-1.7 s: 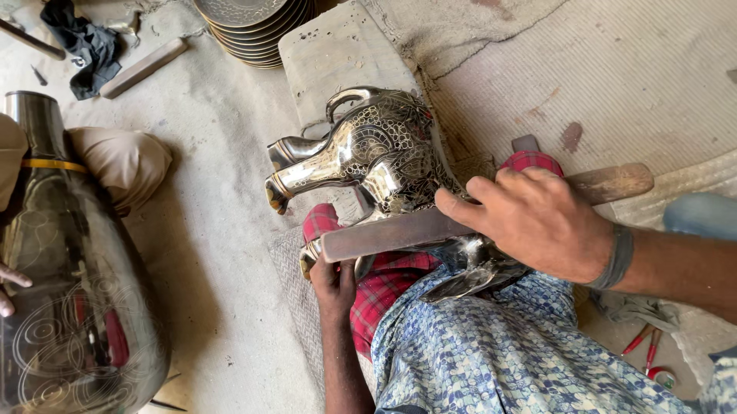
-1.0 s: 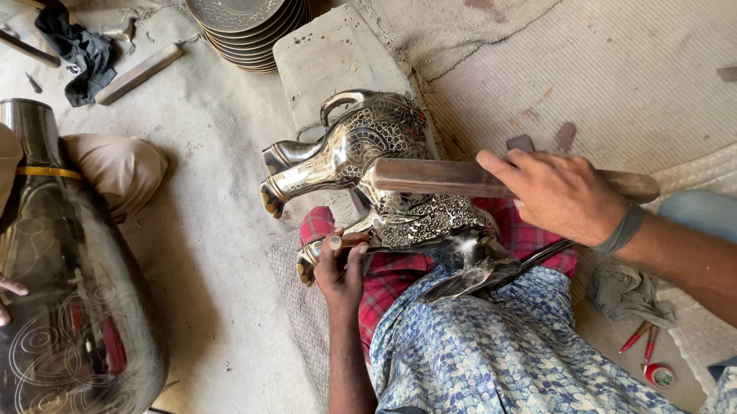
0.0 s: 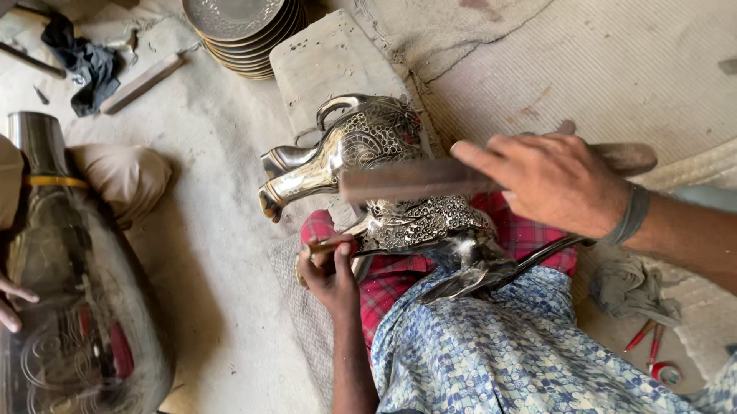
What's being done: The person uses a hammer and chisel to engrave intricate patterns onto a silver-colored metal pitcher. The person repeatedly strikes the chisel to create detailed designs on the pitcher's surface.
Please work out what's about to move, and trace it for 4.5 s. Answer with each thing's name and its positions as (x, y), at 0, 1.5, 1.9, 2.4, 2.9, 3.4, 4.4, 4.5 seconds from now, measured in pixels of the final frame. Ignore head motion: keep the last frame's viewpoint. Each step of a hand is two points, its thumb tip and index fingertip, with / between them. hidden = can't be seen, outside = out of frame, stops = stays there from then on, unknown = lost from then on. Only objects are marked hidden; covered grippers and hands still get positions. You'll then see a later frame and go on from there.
wooden bar mallet: (495, 173) (493, 156) (437, 172) (474, 184) (498, 171) (473, 180) (452, 160) (486, 165)
small engraving chisel: (332, 243) (339, 240) (352, 237) stops
left hand: (343, 248)/(312, 240) (359, 242)/(332, 233) (365, 242)/(342, 228) (363, 244)/(351, 234) (367, 246)/(341, 233) (372, 247)/(359, 235) stops
right hand: (505, 173)/(468, 147) (504, 154)/(462, 132) (459, 194)/(425, 145) (481, 181)/(436, 162) (512, 184)/(471, 138) (472, 169)/(426, 161) (466, 189)/(437, 137) (465, 171)/(428, 155)

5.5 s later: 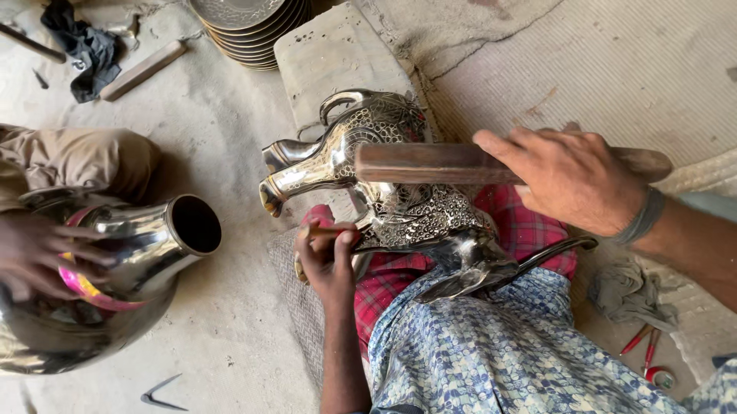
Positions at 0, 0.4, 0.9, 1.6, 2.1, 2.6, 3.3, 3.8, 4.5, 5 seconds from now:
wooden bar mallet: (507, 164) (485, 160) (459, 153) (497, 158) (366, 171) (444, 150) (397, 187) (403, 187) (479, 158) (511, 171)
small engraving chisel: (330, 232) (347, 218) (350, 218) (329, 239) (336, 241) (343, 239) (340, 240) (339, 238) (366, 223) (365, 223)
left hand: (347, 236)/(317, 223) (361, 227)/(342, 203) (363, 229)/(344, 204) (345, 238)/(315, 230) (359, 240)/(322, 235) (358, 239)/(327, 231) (358, 243)/(324, 232) (361, 240)/(326, 232) (382, 233)/(366, 207) (379, 234)/(365, 201)
right hand: (519, 184)/(486, 133) (480, 171)/(452, 135) (477, 163)/(434, 127) (515, 175)/(472, 128) (408, 192)/(345, 140) (409, 174)/(366, 155) (409, 182)/(349, 162) (419, 180)/(357, 153) (491, 183)/(470, 134) (511, 166)/(469, 142)

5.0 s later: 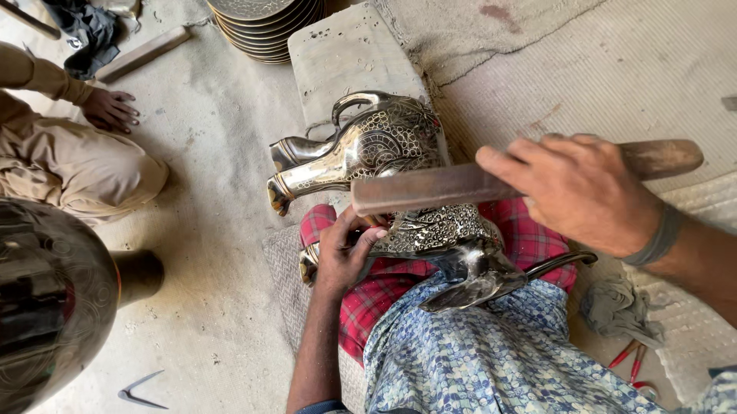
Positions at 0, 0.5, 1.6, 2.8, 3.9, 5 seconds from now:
wooden bar mallet: (524, 177) (504, 182) (487, 175) (523, 214) (513, 226) (521, 236)
small engraving chisel: (371, 219) (373, 216) (375, 231) hidden (307, 263) (274, 289)
left hand: (384, 230)/(372, 197) (383, 230)/(376, 205) (387, 239)/(382, 226) (381, 241)/(382, 235) (332, 266)/(308, 255) (292, 288)/(270, 280)
right hand: (523, 173)/(487, 145) (521, 197)/(495, 152) (507, 198)/(488, 149) (526, 205)/(491, 183) (512, 264)/(523, 235) (512, 274)/(522, 252)

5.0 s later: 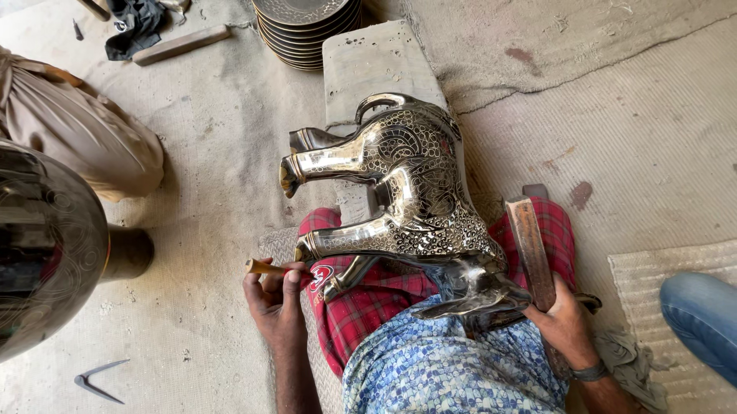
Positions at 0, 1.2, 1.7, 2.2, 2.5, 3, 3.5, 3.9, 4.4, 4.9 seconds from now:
wooden bar mallet: (534, 265) (549, 268) (637, 267) (605, 192) (575, 198) (630, 236) (603, 265) (532, 259) (536, 231) (525, 219)
small engraving chisel: (272, 269) (270, 252) (279, 203) (311, 215) (332, 242) (355, 239) (391, 236) (390, 238) (386, 242) (382, 246)
engraved metal elephant figure: (421, 193) (421, 193) (423, 188) (437, 177) (437, 184) (453, 172) stops
left hand: (290, 271)/(269, 259) (287, 254)/(266, 240) (289, 213)/(281, 198) (325, 229)/(309, 210) (342, 249)/(333, 228) (369, 249)/(362, 234) (399, 254)/(385, 222) (399, 252)/(389, 225) (392, 259)/(385, 246) (392, 255)/(378, 237)
right hand: (520, 303)/(533, 281) (532, 310)/(546, 285) (602, 278)/(614, 264) (579, 208)/(587, 187) (565, 227)/(573, 205) (590, 257)/(613, 243) (568, 304)/(594, 286) (560, 283)/(569, 233) (551, 226)/(511, 218) (552, 256)/(549, 187)

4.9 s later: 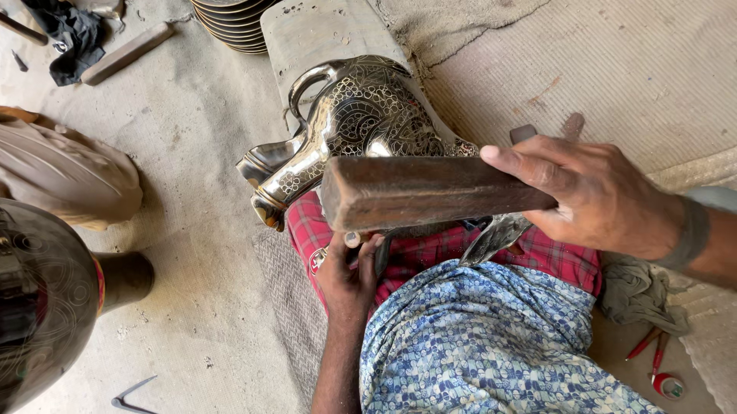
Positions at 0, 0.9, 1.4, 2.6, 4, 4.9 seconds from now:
wooden bar mallet: (484, 190) (535, 207) (479, 210) (529, 200) (482, 189) (431, 149)
small engraving chisel: (357, 239) hidden hidden hidden (332, 252) hidden
left hand: (370, 245)/(351, 231) (369, 248)/(360, 241) (371, 244)/(354, 224) (369, 245)/(353, 217) (353, 250)/(325, 246) (352, 248)/(332, 246)
right hand: (522, 221)/(497, 153) (546, 199)/(483, 186) (513, 245)/(497, 176) (538, 191)/(481, 165) (520, 204)/(493, 154) (395, 161)/(341, 156)

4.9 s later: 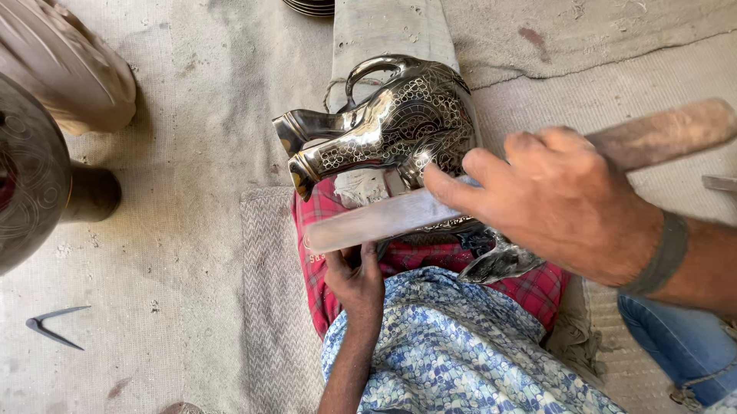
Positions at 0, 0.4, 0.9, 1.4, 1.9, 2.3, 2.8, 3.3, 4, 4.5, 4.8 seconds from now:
wooden bar mallet: (518, 182) (436, 212) (435, 213) (475, 210) (529, 197) (449, 218) (459, 204) (469, 202) (489, 195) (409, 153) (410, 170)
left hand: (366, 241)/(347, 233) (367, 245)/(358, 242) (368, 247)/(360, 242) (369, 247)/(362, 243) (369, 252)/(367, 246) (370, 250)/(372, 248) (374, 247)/(367, 238) (371, 250)/(367, 241) (363, 236)/(340, 226) (364, 227)/(337, 214) (365, 230)/(338, 216)
right hand: (474, 179)/(430, 157) (477, 220)/(433, 175) (483, 223)/(454, 174) (507, 210)/(464, 173) (499, 192)/(469, 165) (478, 212)/(455, 186) (487, 211)/(465, 173) (496, 215)/(486, 173) (514, 218)/(492, 162) (458, 192)/(416, 116) (460, 177)/(405, 122)

